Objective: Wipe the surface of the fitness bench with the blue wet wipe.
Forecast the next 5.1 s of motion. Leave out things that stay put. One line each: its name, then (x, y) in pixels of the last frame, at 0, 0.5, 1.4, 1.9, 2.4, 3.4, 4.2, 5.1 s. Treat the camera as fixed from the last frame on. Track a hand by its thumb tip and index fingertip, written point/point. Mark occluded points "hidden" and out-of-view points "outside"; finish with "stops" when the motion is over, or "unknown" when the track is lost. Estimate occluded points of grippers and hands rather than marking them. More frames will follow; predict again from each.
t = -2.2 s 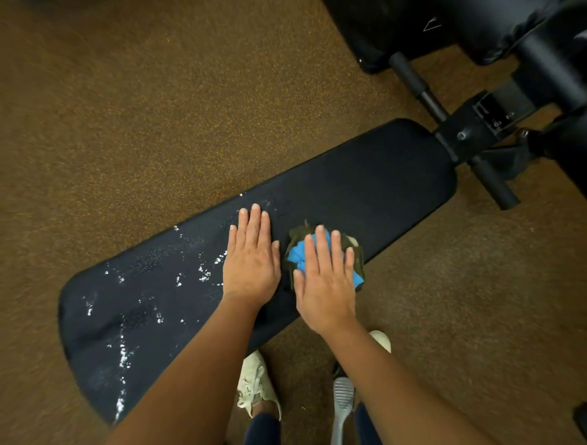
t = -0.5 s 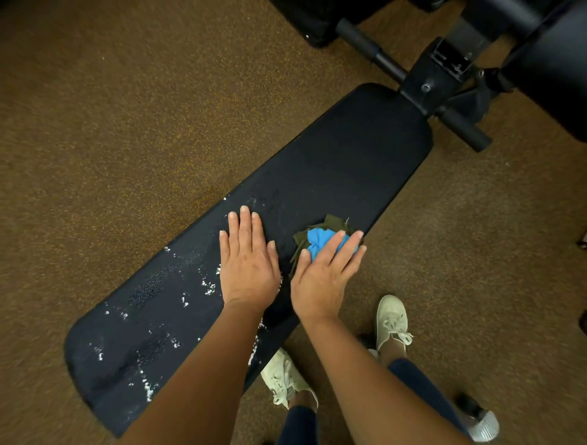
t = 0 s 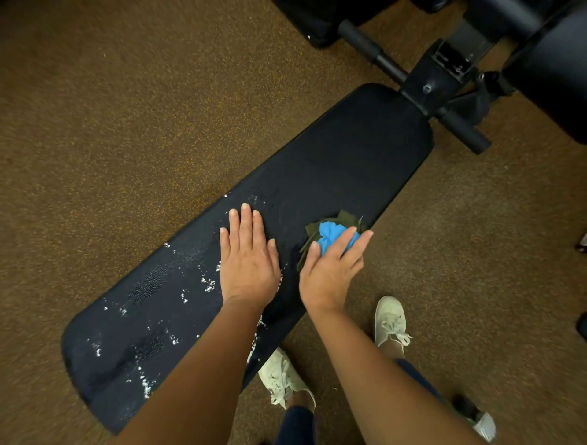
blue wipe bunched with olive camouflage cloth: (334, 243) (335, 232) (303, 204) (294, 214) (298, 199) (272, 206) (267, 199) (273, 188)
left hand: (269, 239)/(250, 212) (269, 239)/(250, 213) (265, 239)/(247, 215) (255, 240)/(234, 217) (252, 241)/(230, 218) (244, 241)/(219, 224) (237, 245)/(211, 230) (220, 249)/(191, 237)
right hand: (314, 245)/(350, 231) (309, 232)/(335, 208) (278, 213)/(285, 180) (277, 229)/(267, 201) (278, 208)/(271, 179) (256, 224)/(238, 201) (251, 216)/(234, 194) (245, 199)/(236, 185)

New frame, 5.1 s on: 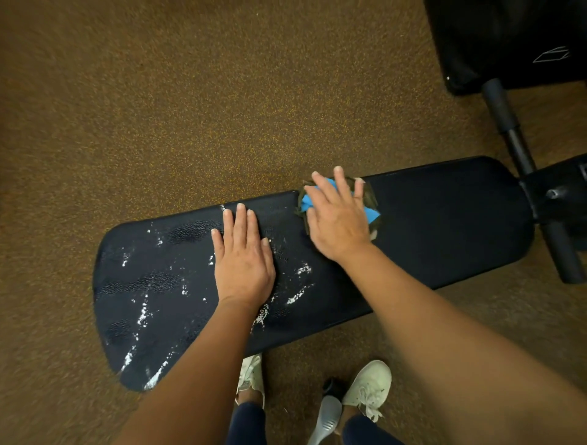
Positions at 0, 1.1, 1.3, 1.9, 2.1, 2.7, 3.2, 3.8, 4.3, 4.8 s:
blue wipe bunched with olive camouflage cloth: (340, 208) (332, 211) (317, 212) (340, 210) (315, 212) (328, 206) (330, 203) (313, 236) (325, 248) (319, 260)
left hand: (264, 237)/(246, 211) (263, 239)/(246, 212) (264, 239)/(245, 212) (263, 238)/(246, 211) (264, 239)/(245, 212) (264, 239)/(245, 212) (264, 238)/(246, 212) (262, 239)/(246, 211) (260, 245)/(246, 216) (255, 254)/(245, 223)
right hand: (310, 205)/(308, 187) (306, 212)/(304, 187) (285, 212)/(286, 184) (313, 208)/(316, 183) (285, 215)/(291, 192) (299, 201)/(306, 186) (301, 196)/(310, 183) (286, 245)/(286, 212) (298, 257)/(301, 222) (290, 259)/(305, 225)

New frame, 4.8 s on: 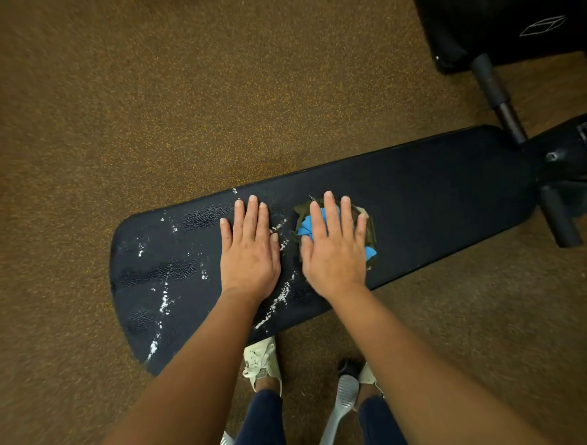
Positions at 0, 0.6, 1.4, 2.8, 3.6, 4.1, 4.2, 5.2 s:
blue wipe bunched with olive camouflage cloth: (335, 236) (332, 263) (340, 268) (332, 266) (323, 260) (303, 272) (310, 263) (288, 243)
left hand: (272, 233)/(258, 205) (269, 243)/(255, 213) (267, 248)/(253, 217) (266, 248)/(251, 218) (260, 255)/(247, 223) (249, 256)/(231, 226) (248, 256)/(229, 227) (239, 256)/(219, 229)
right hand: (307, 237)/(318, 203) (309, 277)/(307, 241) (314, 277)/(315, 238) (301, 265)/(321, 231) (293, 262)/(311, 226) (279, 287)/(280, 246) (286, 275)/(287, 235) (265, 259)/(261, 222)

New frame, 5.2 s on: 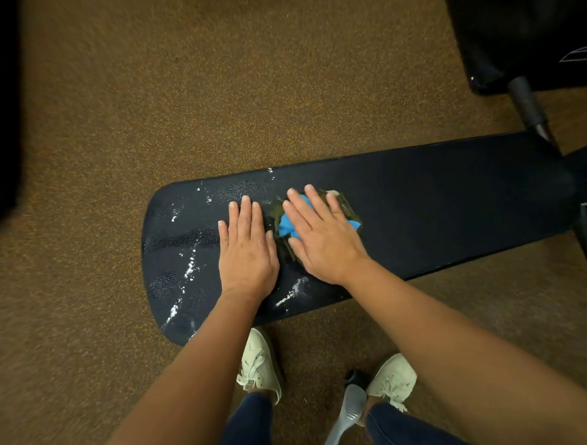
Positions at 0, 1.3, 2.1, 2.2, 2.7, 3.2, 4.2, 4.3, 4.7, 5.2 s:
blue wipe bunched with olive camouflage cloth: (317, 226) (319, 212) (320, 208) (314, 218) (332, 214) (307, 217) (321, 212) (309, 228) (311, 230) (318, 215)
right hand: (293, 238)/(292, 203) (291, 212)/(299, 176) (291, 207)/(300, 173) (286, 222)/(289, 187) (308, 217)/(308, 183) (278, 222)/(282, 188) (294, 214)/(300, 179) (281, 237)/(282, 203) (287, 242)/(286, 211) (294, 223)/(291, 189)

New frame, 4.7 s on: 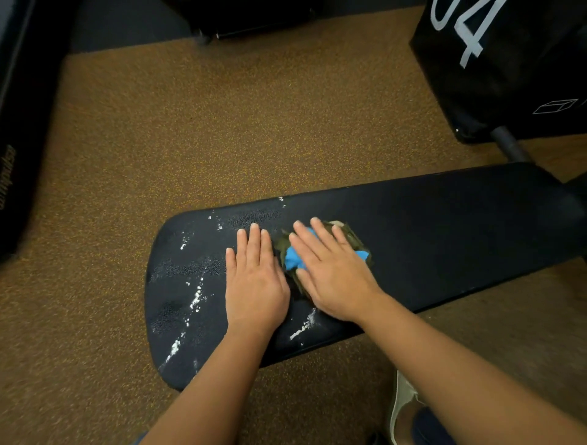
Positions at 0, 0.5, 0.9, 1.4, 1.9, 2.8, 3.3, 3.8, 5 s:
blue wipe bunched with olive camouflage cloth: (324, 256) (330, 240) (327, 229) (311, 234) (310, 225) (320, 209) (318, 210) (303, 217) (297, 242)
left hand: (274, 259)/(260, 233) (275, 256)/(261, 232) (270, 241)/(260, 214) (267, 238)/(257, 212) (258, 229)/(249, 204) (252, 227)/(242, 203) (251, 227)/(242, 202) (252, 227)/(242, 203) (244, 239)/(239, 209)
right hand: (300, 268)/(297, 238) (307, 248)/(302, 216) (300, 230)/(304, 197) (284, 242)/(285, 212) (289, 230)/(284, 201) (292, 203)/(299, 184) (287, 205)/(293, 185) (274, 222)/(274, 196) (268, 254)/(268, 218)

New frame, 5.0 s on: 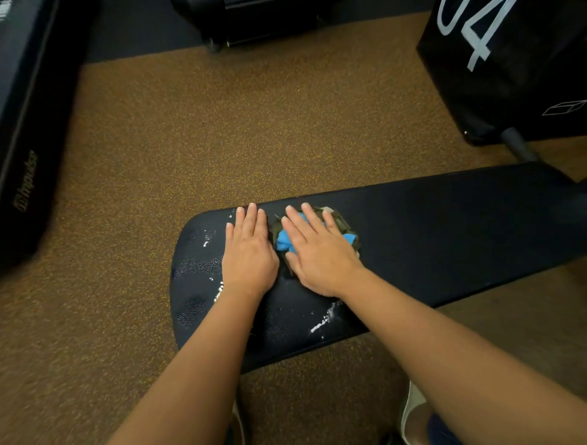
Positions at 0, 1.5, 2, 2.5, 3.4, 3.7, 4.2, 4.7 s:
blue wipe bunched with olive camouflage cloth: (316, 239) (334, 288) (351, 286) (352, 288) (346, 298) (362, 286) (350, 309) (339, 314)
left hand: (265, 237)/(258, 208) (273, 270)/(259, 246) (275, 278)/(261, 250) (275, 281)/(261, 254) stops
right hand: (288, 251)/(287, 217) (307, 304)/(310, 262) (327, 297)/(327, 255) (321, 291)/(333, 250) (311, 305)/(330, 265) (331, 286)/(351, 249) (318, 330)/(320, 288) (310, 338)/(310, 291)

